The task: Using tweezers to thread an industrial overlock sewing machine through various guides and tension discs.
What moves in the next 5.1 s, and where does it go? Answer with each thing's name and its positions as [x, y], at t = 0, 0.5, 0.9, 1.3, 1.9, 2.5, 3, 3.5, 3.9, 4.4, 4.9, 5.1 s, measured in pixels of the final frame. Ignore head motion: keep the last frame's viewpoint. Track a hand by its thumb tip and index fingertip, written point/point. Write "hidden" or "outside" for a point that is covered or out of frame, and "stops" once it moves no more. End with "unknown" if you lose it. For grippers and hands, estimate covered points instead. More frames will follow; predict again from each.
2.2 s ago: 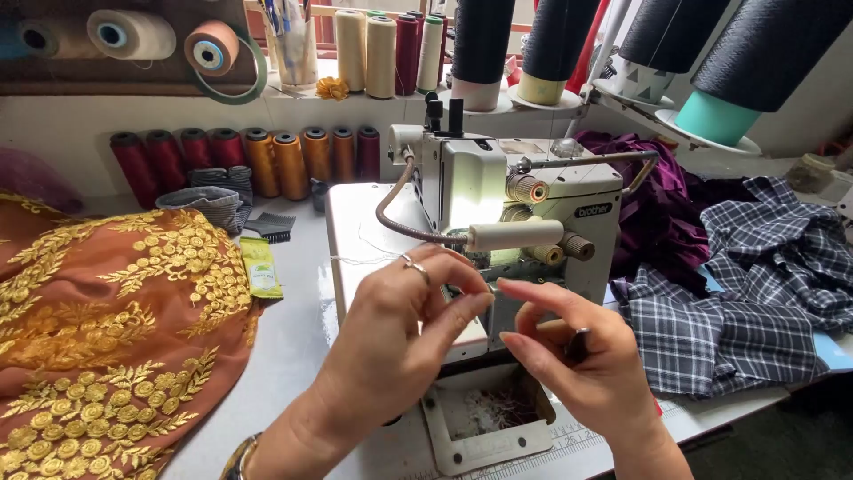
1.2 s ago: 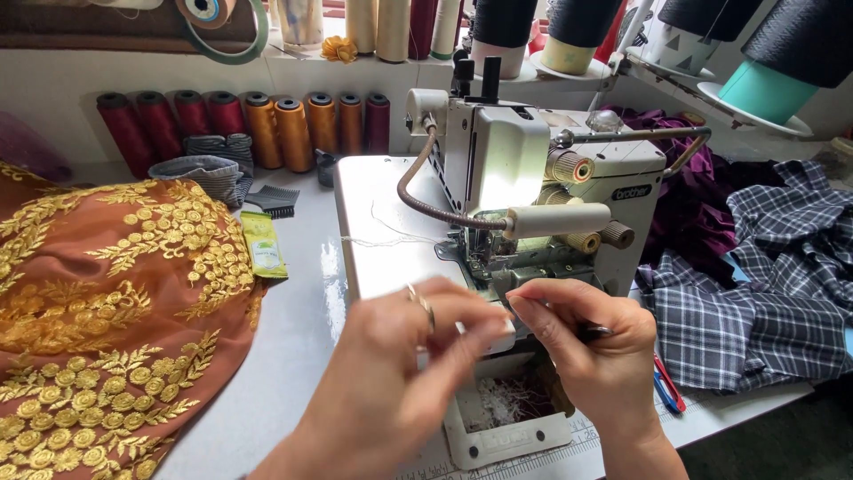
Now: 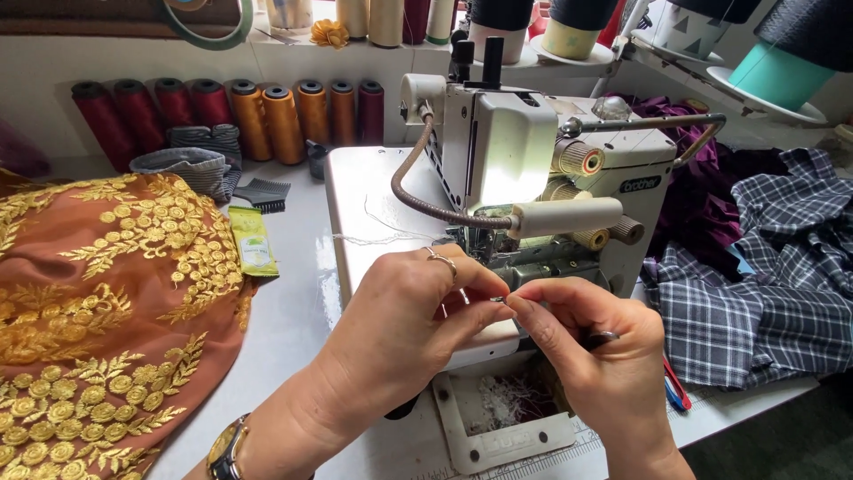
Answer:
metal tweezers: [597, 339] [588, 341] [591, 339] [583, 345] [684, 362] [585, 286] [576, 279] [574, 270] [581, 268] [577, 268] [599, 288] [622, 311]
thin sewing thread: [505, 299] [503, 294] [498, 281] [498, 296] [483, 281] stops
left hand: [502, 309]/[507, 301] [494, 288]/[476, 314] [483, 263]/[457, 299] [487, 293]/[478, 306] [473, 285]/[457, 307] [475, 286]/[459, 308] [473, 294]/[456, 313] [473, 294]/[456, 311] [475, 295]/[455, 313] [473, 294]/[456, 313] stops
right hand: [517, 307]/[516, 304] [508, 310]/[510, 309] [512, 308]/[514, 304] [502, 313]/[504, 310] [820, 363]/[632, 339] [567, 281]/[567, 262] [555, 270]/[552, 255] [545, 262]/[544, 249] [563, 260]/[559, 251] [560, 259]/[555, 250] [578, 267]/[573, 263] [624, 301]/[615, 292]

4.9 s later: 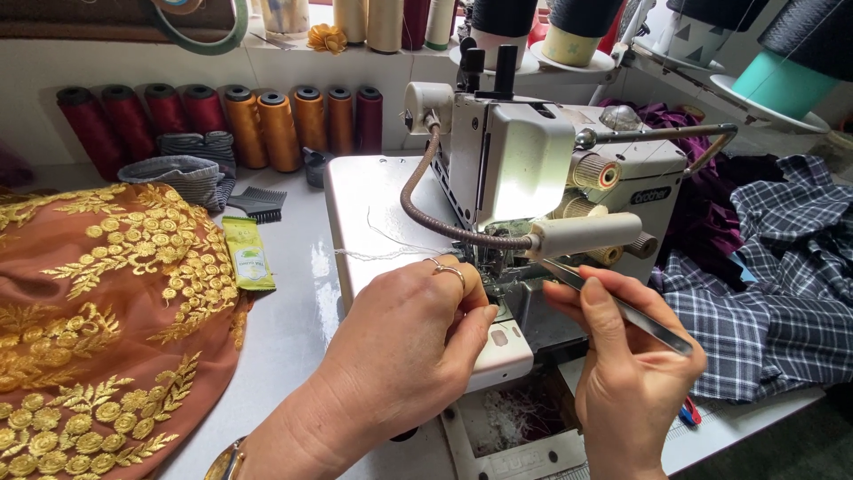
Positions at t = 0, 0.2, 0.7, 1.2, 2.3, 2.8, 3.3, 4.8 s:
metal tweezers: [616, 305] [645, 332] [645, 330] [624, 320] [624, 302] [609, 309] [605, 319] [572, 325]
thin sewing thread: [497, 301] [498, 300] [484, 287] [480, 266] [489, 275] [480, 262] [486, 264] [480, 270]
left hand: [484, 311]/[469, 330] [488, 307]/[472, 328] [473, 287]/[464, 312] [464, 270]/[424, 297] [472, 281]/[464, 309] [461, 264]/[418, 288] [465, 267]/[419, 289] [461, 269]/[444, 310]
right hand: [594, 283]/[587, 279] [648, 322]/[636, 311] [624, 310]/[601, 309] [638, 323]/[623, 299] [602, 287]/[591, 281] [608, 306]/[600, 284] [588, 318]/[585, 301] [559, 320]/[553, 317]

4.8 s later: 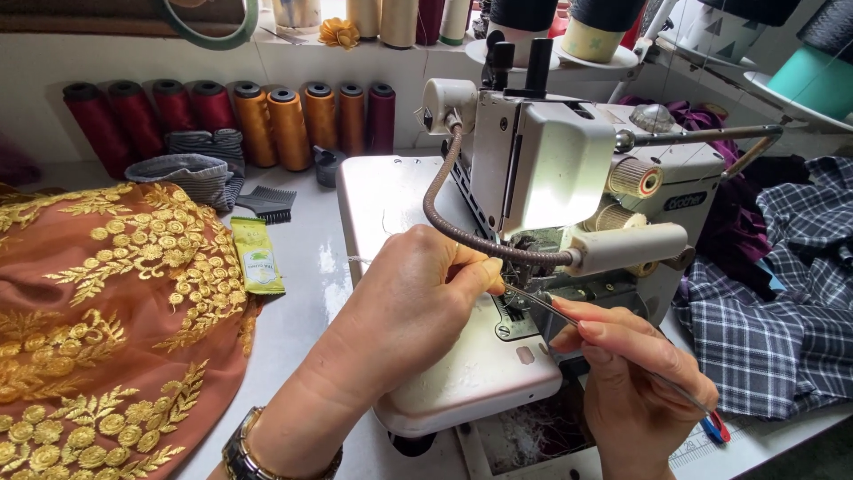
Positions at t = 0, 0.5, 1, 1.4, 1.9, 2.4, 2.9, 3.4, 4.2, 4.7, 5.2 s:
metal tweezers: [606, 341] [611, 343] [598, 351] [596, 345] [597, 345] [596, 344] [596, 344] [618, 357] [677, 404] [686, 411] [672, 397]
thin sewing thread: [504, 279] [500, 275] [500, 263] [502, 263] [495, 262] [493, 260] [505, 259] [508, 286] [522, 373] [532, 390] [520, 364]
left hand: [483, 277]/[465, 322] [478, 267]/[446, 307] [478, 258]/[494, 290] [477, 262]/[445, 280] [469, 261]/[430, 272] [469, 247]/[440, 278] [507, 229]/[461, 275] [483, 266]/[468, 274] [481, 363]/[503, 371] [521, 407]/[508, 402] [482, 334]/[496, 335]
right hand: [592, 336]/[585, 332] [594, 333]/[587, 326] [570, 328]/[565, 320] [570, 322]/[564, 313] [571, 321]/[565, 313] [570, 317]/[565, 312] [570, 318]/[564, 310] [592, 341]/[582, 328] [671, 396]/[634, 378] [677, 409]/[646, 384] [674, 397]/[641, 373]

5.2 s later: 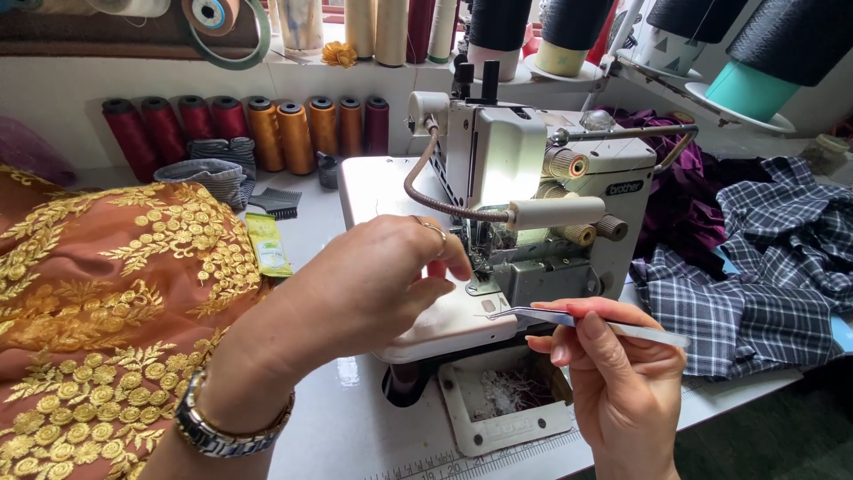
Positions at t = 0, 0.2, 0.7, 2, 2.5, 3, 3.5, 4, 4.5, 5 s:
metal tweezers: [592, 323] [591, 322] [639, 320] [548, 305] [539, 309] [539, 314] [542, 324] [549, 318] [547, 320] [553, 313]
thin sewing thread: [481, 307] [479, 308] [483, 312] [478, 289] [477, 286] [482, 287] [489, 284] [482, 276] [484, 285] [488, 281]
left hand: [450, 280]/[462, 285] [469, 337]/[451, 306] [478, 320]/[463, 318] [481, 304]/[469, 304] [469, 294]/[456, 276] [470, 286]/[472, 290] [485, 287]/[474, 289] [473, 273]/[461, 286] [477, 279]/[462, 294] [485, 271]/[472, 284]
right hand: [592, 322]/[570, 308] [590, 322]/[570, 308] [664, 308]/[614, 309] [481, 295]/[482, 276] [482, 296]/[484, 287] [482, 302]/[480, 293] [464, 316]/[482, 242] [476, 313]/[486, 271] [488, 299]/[487, 285] [495, 296]/[492, 291]

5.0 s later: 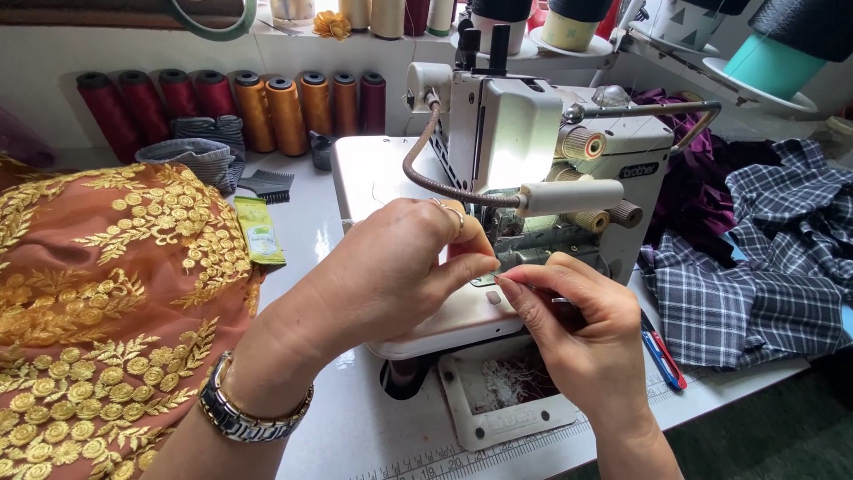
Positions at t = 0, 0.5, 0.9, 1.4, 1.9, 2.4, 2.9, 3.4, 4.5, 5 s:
metal tweezers: [568, 307] [577, 289] [614, 274] [661, 274] [590, 278] [573, 283] [564, 290] [573, 294] [555, 288] [556, 288]
thin sewing thread: [497, 272] [489, 257] [483, 244] [486, 242] [485, 245] [484, 245] [483, 245] [480, 239] [475, 226] [470, 227]
left hand: [495, 262]/[479, 275] [480, 258]/[469, 268] [475, 246]/[462, 262] [475, 247]/[465, 266] [478, 245]/[457, 271] [476, 243]/[466, 271] [472, 244]/[457, 272] [459, 223]/[475, 257] [451, 216]/[458, 250] [445, 219]/[448, 253]
right hand: [504, 288]/[501, 283] [518, 277]/[515, 264] [585, 246]/[546, 239] [708, 258]/[636, 263] [576, 286]/[580, 263] [543, 280]/[545, 268] [539, 284]/[536, 284] [550, 283]/[545, 278] [527, 266]/[522, 260] [527, 266]/[522, 260]

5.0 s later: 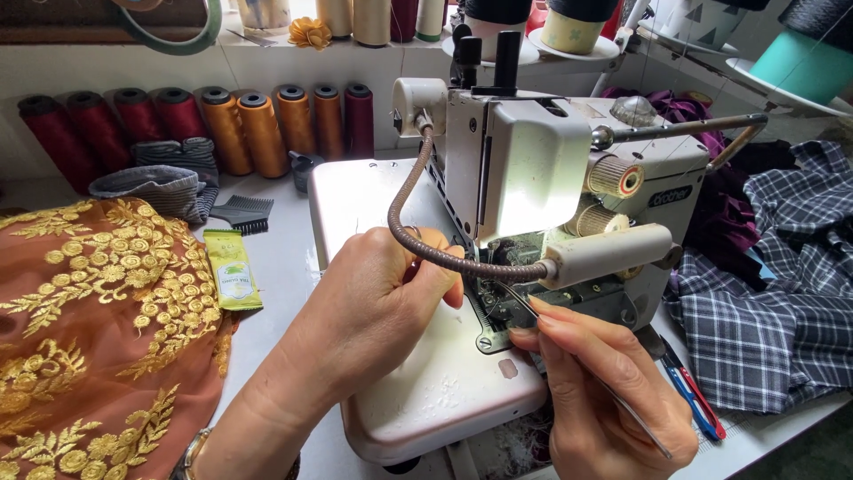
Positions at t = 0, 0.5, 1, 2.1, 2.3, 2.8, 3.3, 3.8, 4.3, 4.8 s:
metal tweezers: [586, 365] [586, 365] [587, 362] [611, 373] [609, 374] [591, 371] [631, 367] [706, 325] [592, 376] [581, 369]
thin sewing thread: [472, 281] [471, 282] [471, 280] [499, 297] [499, 297] [491, 295] [490, 295] [490, 287] stops
left hand: [440, 272]/[445, 315] [438, 274]/[443, 317] [440, 275]/[445, 318] [483, 296]/[443, 335] [483, 298]/[474, 318] [472, 296]/[412, 325] [470, 297]/[413, 325] [460, 293]/[408, 308] [462, 286]/[405, 311] [464, 293]/[425, 329]
right hand: [546, 333]/[540, 327] [545, 332]/[542, 327] [543, 332]/[544, 320] [577, 350]/[575, 345] [570, 353]/[570, 348] [536, 333]/[545, 318] [571, 319]/[580, 309] [683, 304]/[675, 293] [566, 370]/[568, 356] [553, 358]/[554, 349]

